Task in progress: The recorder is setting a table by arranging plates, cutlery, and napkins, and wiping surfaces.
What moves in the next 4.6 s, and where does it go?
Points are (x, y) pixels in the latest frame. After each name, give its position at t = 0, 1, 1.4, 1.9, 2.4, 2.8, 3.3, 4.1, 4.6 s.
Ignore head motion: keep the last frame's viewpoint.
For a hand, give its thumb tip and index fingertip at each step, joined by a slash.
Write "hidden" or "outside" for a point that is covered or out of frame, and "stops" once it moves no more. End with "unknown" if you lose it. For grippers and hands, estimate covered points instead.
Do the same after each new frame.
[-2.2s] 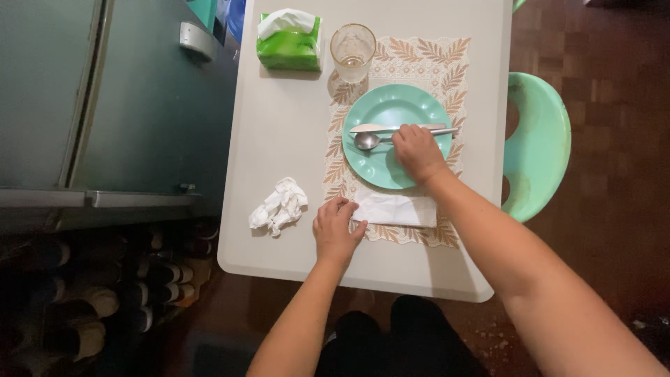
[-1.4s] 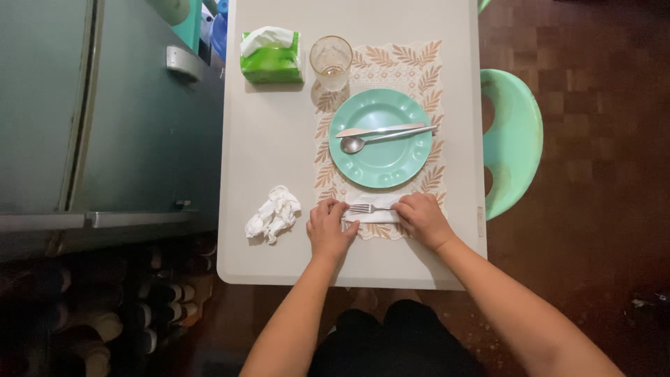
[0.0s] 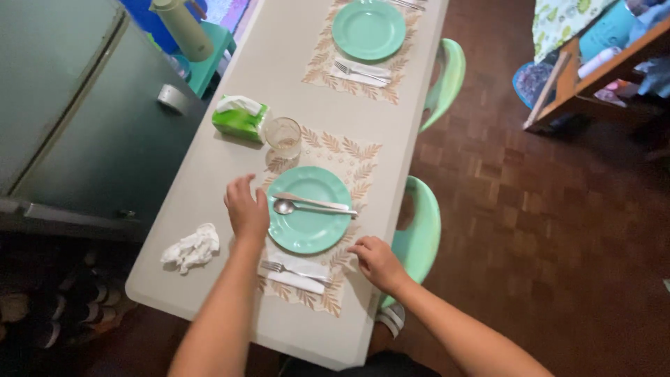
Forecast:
green tissue pack: (240, 118) (252, 145) (249, 131) (272, 127) (283, 134) stops
folded white paper napkin: hidden (246, 132) (238, 103) (256, 91) (280, 69) (405, 156) (446, 189) (415, 168) (398, 150)
left hand: (261, 191)/(253, 177) (236, 139)/(235, 129) (229, 103)/(226, 94) (244, 87)/(247, 81) (267, 80)/(272, 66) (398, 177)/(413, 147) (441, 204)/(429, 202) (415, 188)/(413, 179) (431, 158)/(425, 159)
right hand: (362, 259)/(351, 249) (346, 264)/(342, 248) (351, 252)/(347, 237) (378, 220)/(371, 206) (387, 209)/(380, 194) (416, 176)/(417, 146) (471, 175)/(465, 170) (430, 146)/(420, 143) (416, 125)/(407, 129)

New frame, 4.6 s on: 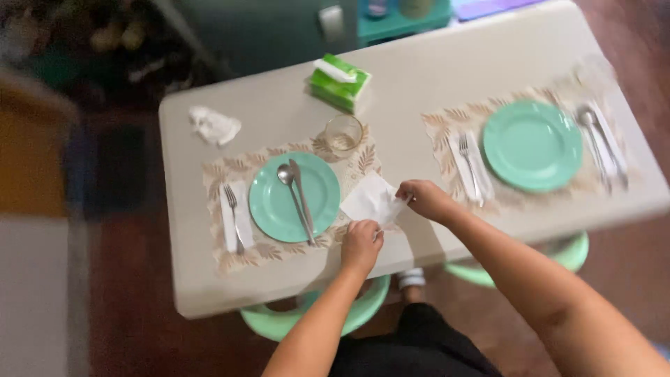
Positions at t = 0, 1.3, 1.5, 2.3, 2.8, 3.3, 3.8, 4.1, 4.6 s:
folded white paper napkin: (373, 201) (403, 199) (395, 200) (391, 191) (393, 191) (390, 192) stops
gold-rimmed drinking glass: (343, 136) (343, 136) (343, 136) (343, 136) (343, 136) (343, 136) (343, 136) (343, 136) (372, 132)
left hand: (381, 237)/(377, 232) (400, 215)/(394, 207) (413, 227)/(406, 217) (400, 222)/(393, 223) (403, 222)/(390, 221) (401, 221)/(396, 218) (405, 218)/(399, 218) (404, 220)/(395, 218) (411, 234)/(402, 207)
right hand: (409, 204)/(400, 199) (412, 186)/(408, 183) (410, 172)/(402, 171) (402, 164)/(398, 159) (397, 160)/(400, 156) (387, 161)/(388, 157) (384, 158)/(387, 154) (379, 160)/(388, 152) (369, 157)/(386, 106)

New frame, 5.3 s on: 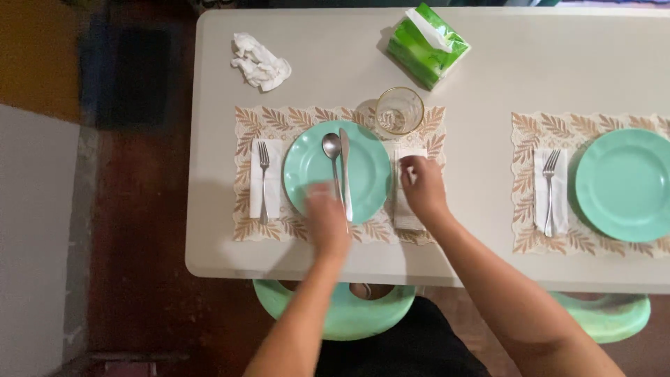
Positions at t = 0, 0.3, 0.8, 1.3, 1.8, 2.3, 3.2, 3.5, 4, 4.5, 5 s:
folded white paper napkin: (408, 191) (413, 178) (414, 184) (414, 189) (417, 177) (416, 173) (420, 168) (419, 165) stops
left hand: (337, 202)/(331, 185) (311, 207)/(285, 186) (323, 207)/(301, 183) (412, 234)/(415, 209) (423, 226)/(418, 202) (424, 223)/(418, 208) (428, 225)/(423, 200) (429, 223)/(423, 199) (434, 225)/(429, 196) (381, 201)/(377, 186) (338, 196)/(334, 191)
right hand: (404, 169)/(408, 156) (388, 177)/(396, 160) (421, 160)/(421, 152) (417, 157)/(420, 148) (414, 148)/(420, 144) (418, 140)/(426, 137) (418, 137)/(423, 132) (418, 134)/(422, 129) (420, 134)/(420, 129) (399, 171)/(398, 167) (348, 179)/(356, 183)

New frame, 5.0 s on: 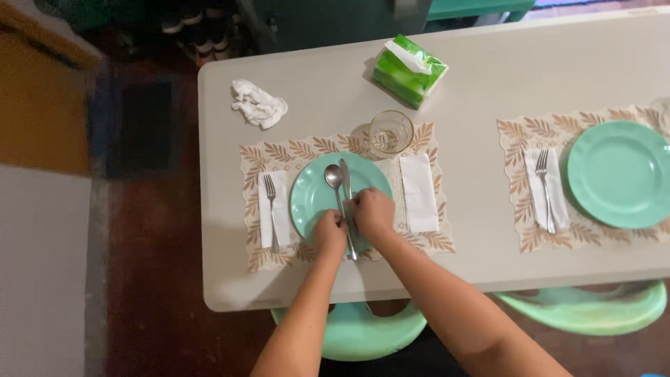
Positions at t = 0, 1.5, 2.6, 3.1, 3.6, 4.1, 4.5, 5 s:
silver spoon: (340, 207) (409, 201) (413, 187) stops
silver table knife: (350, 199) (427, 208) (432, 180) stops
left hand: (343, 219)/(339, 216) (407, 214)/(401, 210) (413, 202)/(406, 197) (416, 201)/(408, 181) (415, 197)/(408, 176) (414, 196)/(406, 171) stops
right hand: (351, 202)/(358, 205) (419, 196)/(428, 197) (420, 204)/(424, 197) (420, 203)/(430, 201) (422, 204)/(432, 204) (423, 207)/(433, 209) stops

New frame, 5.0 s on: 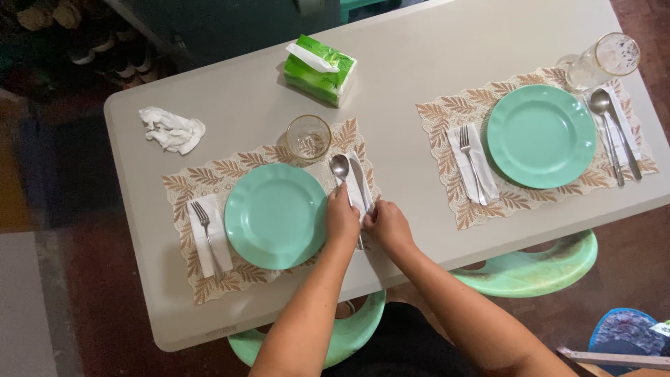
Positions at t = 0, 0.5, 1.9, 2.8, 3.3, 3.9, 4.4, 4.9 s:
silver spoon: (349, 199) (349, 198) (352, 198) (320, 236) stops
silver table knife: (363, 194) (365, 193) (368, 192) (338, 234) stops
silver spoon: (608, 134) (608, 134) (608, 134) (608, 134) (586, 152) stops
silver table knife: (624, 136) (624, 136) (624, 136) (624, 136) (632, 134) (639, 127) (645, 123) (637, 124)
left hand: (353, 206)/(343, 182) (357, 212)/(344, 189) (363, 211)/(345, 187) (496, 194)/(500, 187) (551, 181)/(552, 175) (558, 175)/(554, 173) stops
right hand: (367, 217)/(377, 216) (367, 217)/(377, 216) (370, 211)/(381, 212) (565, 155)/(567, 151) (566, 168)/(573, 161) (573, 165)/(581, 159) stops

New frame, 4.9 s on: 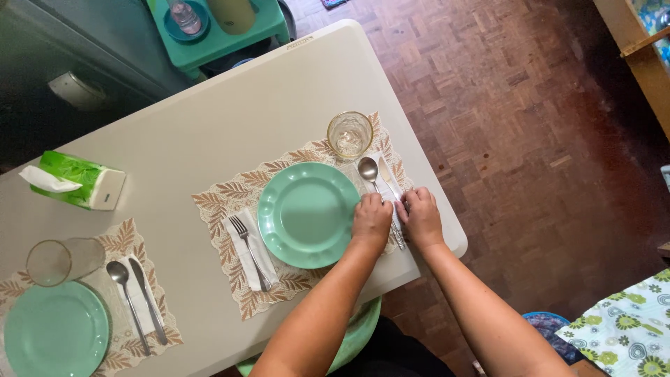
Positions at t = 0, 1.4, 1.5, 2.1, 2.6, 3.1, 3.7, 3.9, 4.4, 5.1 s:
green tissue pack: (75, 181) (87, 151) (100, 149) outside outside (56, 156) (174, 127) (188, 134) (178, 127) (178, 127)
crumpled white tissue: outside outside outside outside outside outside outside (4, 335) (110, 239) outside
silver spoon: (381, 199) hidden hidden hidden hidden hidden (264, 221) stops
silver table knife: (394, 188) hidden hidden hidden hidden hidden hidden (293, 219) (293, 219) hidden
left hand: (386, 212)/(386, 208) (12, 314)/(4, 302) outside outside outside outside (6, 345)/(12, 341) (46, 319)/(54, 314) (132, 239)/(128, 230) outside
right hand: (397, 204)/(404, 199) (119, 181)/(106, 127) (128, 181)/(116, 124) (8, 207)/(3, 159) (8, 238)/outside (76, 180)/(41, 137) (185, 144)/(161, 105) (198, 145)/(172, 112) (155, 199)/(158, 195) outside

